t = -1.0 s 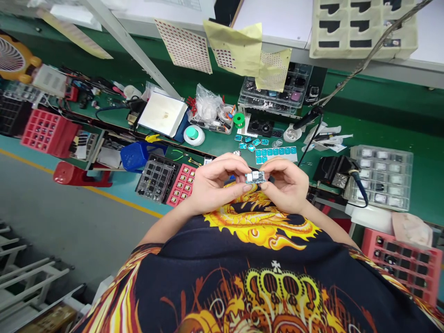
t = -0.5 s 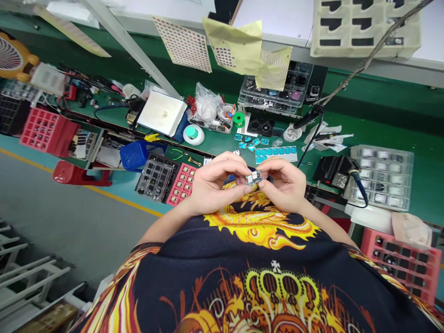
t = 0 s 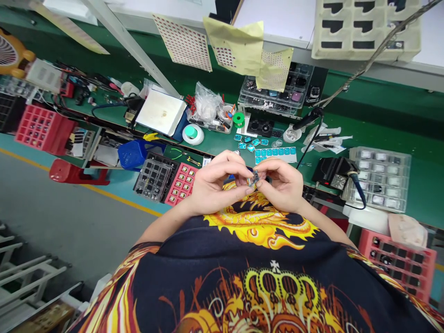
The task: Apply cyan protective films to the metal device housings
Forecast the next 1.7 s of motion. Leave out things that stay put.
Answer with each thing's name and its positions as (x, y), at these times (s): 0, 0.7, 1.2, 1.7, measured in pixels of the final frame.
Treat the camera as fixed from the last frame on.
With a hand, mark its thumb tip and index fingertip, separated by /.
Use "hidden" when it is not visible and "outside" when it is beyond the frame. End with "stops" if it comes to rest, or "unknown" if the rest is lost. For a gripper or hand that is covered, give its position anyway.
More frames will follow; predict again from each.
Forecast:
small metal device housing: (253, 179) (241, 171) hidden hidden
left hand: (254, 192)/(255, 177) (239, 177)/(238, 165) unknown
right hand: (255, 180)/(255, 172) (240, 178)/(241, 172) (244, 175)/(246, 176) (233, 170)/(236, 167)

